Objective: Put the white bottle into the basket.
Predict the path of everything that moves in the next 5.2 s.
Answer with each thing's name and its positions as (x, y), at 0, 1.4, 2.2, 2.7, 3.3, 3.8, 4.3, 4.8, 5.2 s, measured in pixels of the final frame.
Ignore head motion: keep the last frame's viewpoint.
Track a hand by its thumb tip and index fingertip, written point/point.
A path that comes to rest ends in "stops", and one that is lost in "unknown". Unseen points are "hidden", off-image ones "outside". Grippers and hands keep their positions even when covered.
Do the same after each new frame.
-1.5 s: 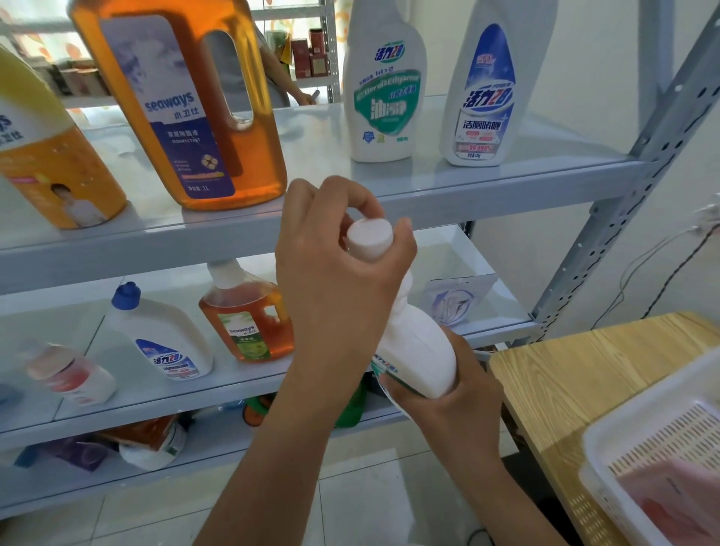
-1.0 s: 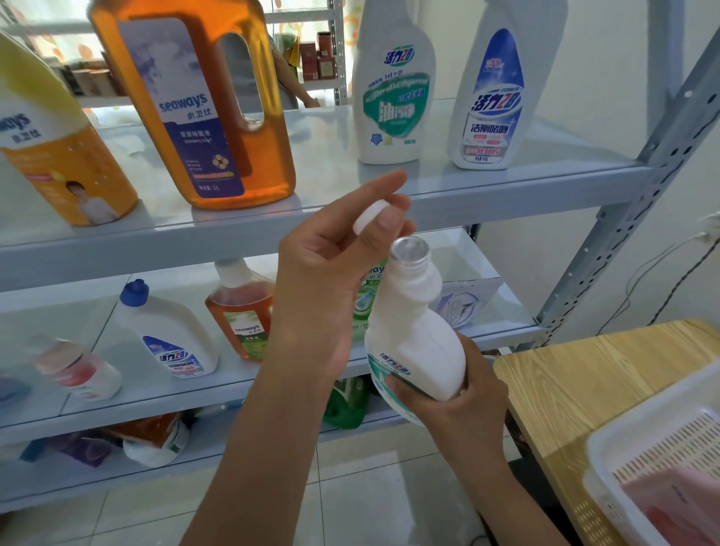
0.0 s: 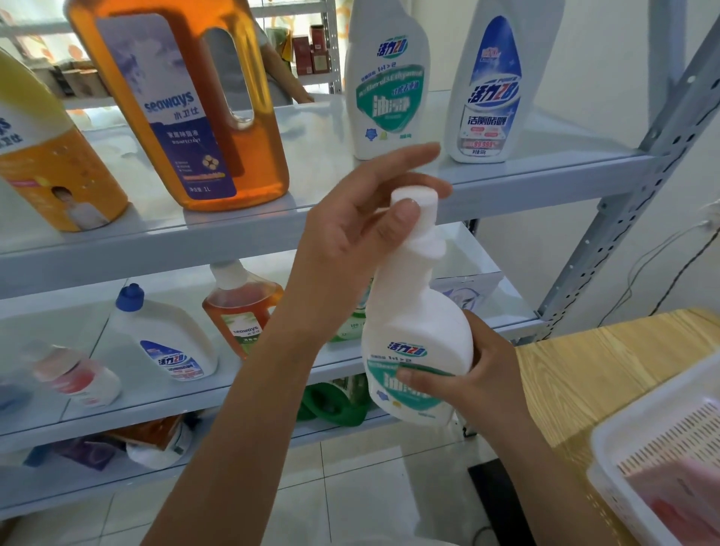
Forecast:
white bottle with teal label: (414, 326) (413, 335) (407, 340) (401, 350) (393, 333) (369, 195) (295, 143) (290, 132) (303, 133)
white bottle with teal label: (387, 62) (387, 62) (387, 62) (387, 62) (387, 62) (387, 62) (387, 62) (373, 58) (380, 76)
white screw cap: (414, 206) (410, 216) (404, 222) (393, 234) (360, 208) outside outside outside outside
left hand: (420, 203)/(434, 160) (440, 210)/(386, 124) (409, 184)/(407, 134) (405, 181)/(443, 206) (410, 191)/(430, 162) (421, 232)/(359, 194) (344, 188)/(274, 148) (332, 178)/(264, 146) (338, 180)/(281, 140)
right hand: (401, 383)/(423, 319) (400, 398)/(419, 325) (400, 409)/(409, 327) (398, 417)/(401, 332) (404, 398)/(390, 319) (401, 192)/(393, 192) (362, 72)/(398, 11) (358, 118)/(382, 76) (369, 151)/(389, 116)

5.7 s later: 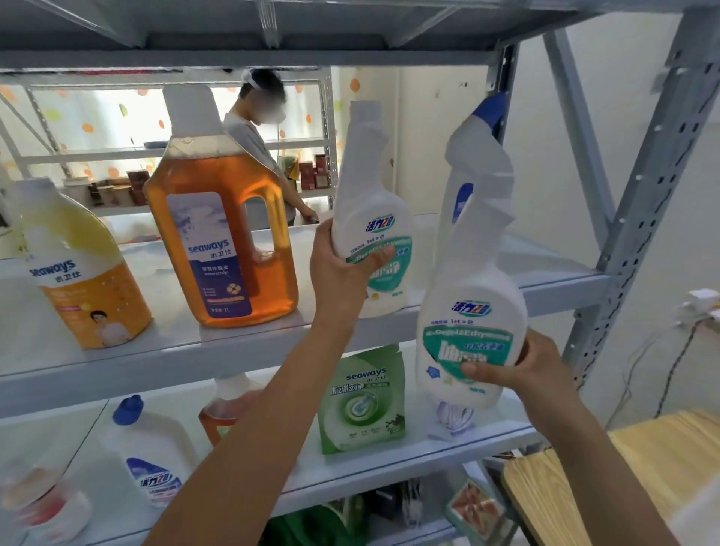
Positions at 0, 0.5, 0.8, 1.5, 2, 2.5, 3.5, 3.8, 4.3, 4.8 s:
white bottle with teal label: (472, 302) (453, 350) (423, 440) (379, 519) (397, 504) (390, 485) (415, 468) (422, 466) (428, 455) (436, 463)
white screw cap: (493, 187) (457, 243) (392, 346) (338, 416) (353, 446) (350, 421) (378, 395) (379, 394) (381, 374) (400, 387)
left hand: (391, 251)/(353, 225) (385, 245)/(346, 217) (439, 367)/(411, 348) (392, 424)/(384, 423) (397, 415)/(390, 438) (395, 390)/(383, 414) (403, 383)/(394, 350) (404, 378)/(381, 361) (384, 362)/(376, 342) (390, 379)/(402, 355)
right hand: (464, 377)/(466, 337) (446, 423)/(449, 378) (422, 511)/(423, 459) outside/(369, 539) outside/(389, 475) outside/(410, 439) (403, 528)/(435, 462) (416, 530)/(441, 460) (417, 511)/(449, 450) (426, 524)/(453, 451)

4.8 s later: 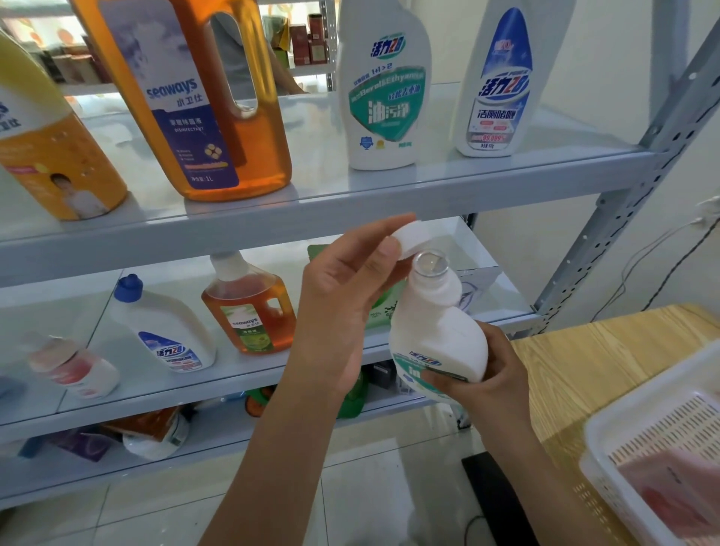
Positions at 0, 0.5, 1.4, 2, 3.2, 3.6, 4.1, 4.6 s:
white bottle with teal label: (435, 335) (446, 331) (491, 341) (567, 385) outside outside (682, 473) (691, 463)
white screw cap: (411, 238) (418, 247) (502, 246) (617, 284) outside outside (717, 464) outside
left hand: (395, 246)/(410, 222) (425, 258)/(420, 232) (515, 265)/(500, 160) (626, 303)/(586, 168) (663, 497)/(705, 436) (680, 466)/(707, 432) (635, 463)/(643, 442) (624, 441)/(639, 408)
right hand: (422, 384)/(452, 326) (424, 368)/(464, 319) (463, 387)/(502, 332) (522, 429)/(577, 380) (665, 503)/outside (683, 485)/outside (641, 481)/(682, 476) (679, 488)/outside

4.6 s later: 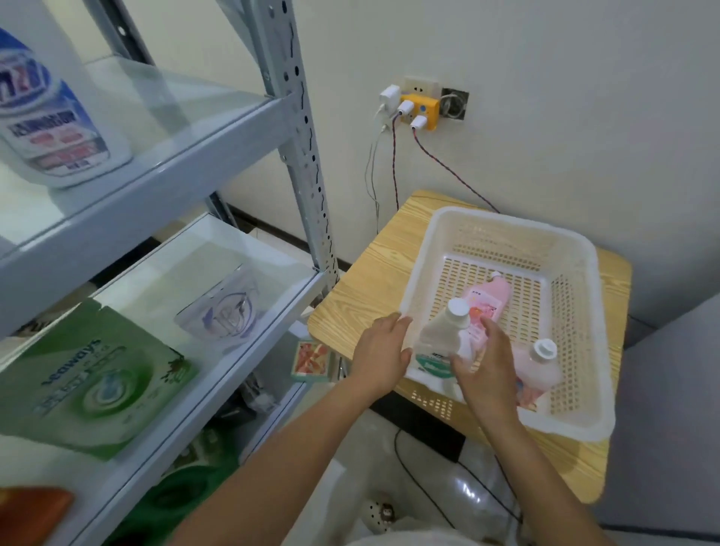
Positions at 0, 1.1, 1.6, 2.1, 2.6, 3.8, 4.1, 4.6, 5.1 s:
white bottle with teal label: (441, 341) hidden hidden (427, 372) stops
white bottle with blue cap: (39, 96) outside outside outside outside outside (18, 473) (40, 468) (54, 460)
white screw cap: (458, 308) hidden hidden (450, 322) stops
left hand: (410, 345)/(407, 311) (75, 339)/(10, 259) outside outside outside (31, 374)/outside outside outside/(40, 341) (54, 409)/(36, 356)
right hand: (449, 356)/(481, 318) outside/(34, 98) (75, 342)/(98, 246) (178, 442)/(184, 362) (150, 521)/(112, 381) (182, 460)/(163, 334) (212, 375)/(220, 297) (234, 357)/(240, 287) (234, 362)/(239, 288)

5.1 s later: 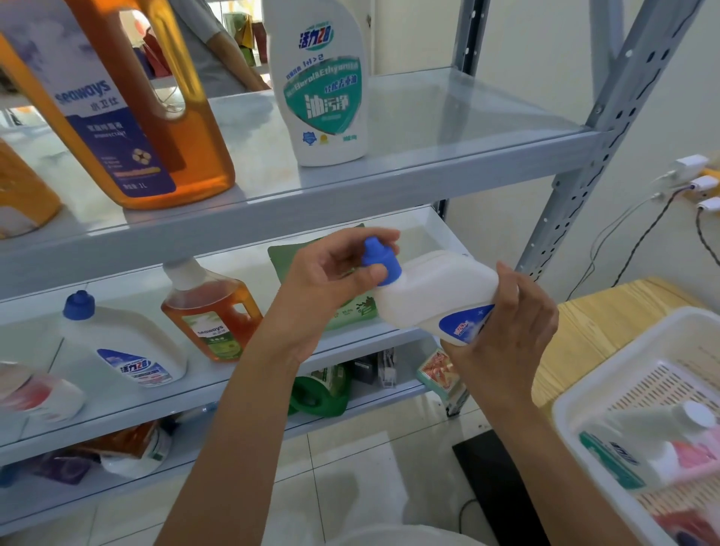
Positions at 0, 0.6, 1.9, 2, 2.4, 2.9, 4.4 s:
white bottle with blue cap: (439, 293) (431, 295) (449, 297) (441, 298) (434, 300) (439, 312) (501, 388)
left hand: (391, 272)/(397, 237) (398, 275)/(373, 250) (388, 274)/(379, 223) (379, 280)/(385, 233) (376, 268)/(398, 241) (406, 249)/(414, 223) (503, 311)/(502, 169)
right hand: (447, 320)/(500, 266) (443, 316)/(496, 268) (452, 322)/(513, 272) (445, 328)/(504, 270) (429, 334)/(488, 268) (419, 365)/(457, 275) (493, 454)/(471, 381)

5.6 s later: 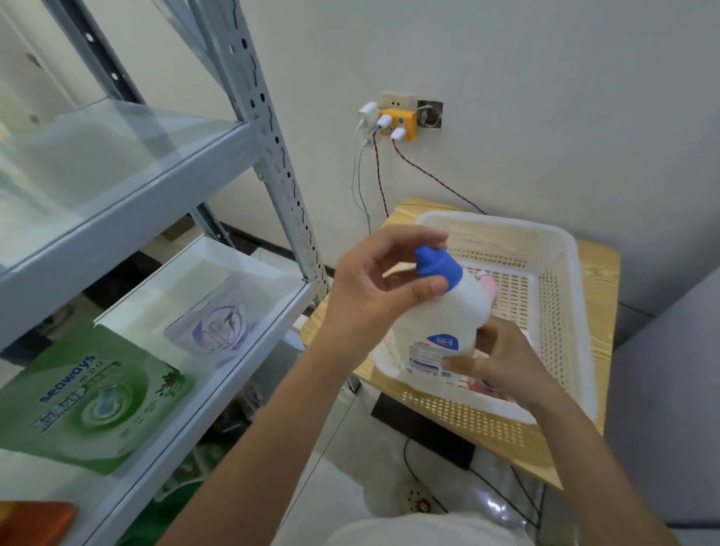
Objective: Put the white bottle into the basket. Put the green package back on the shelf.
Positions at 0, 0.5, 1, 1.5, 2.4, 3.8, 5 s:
white bottle with blue cap: (442, 321) (441, 343) (438, 358) (431, 356) hidden hidden hidden
left hand: (446, 289)/(439, 240) (418, 322)/(416, 304) (398, 348)/(399, 335) (347, 365)/(345, 346) outside unknown
right hand: (442, 366)/(441, 328) (455, 378)/(446, 341) (458, 370)/(453, 356) (435, 366)/(430, 329) outside unknown

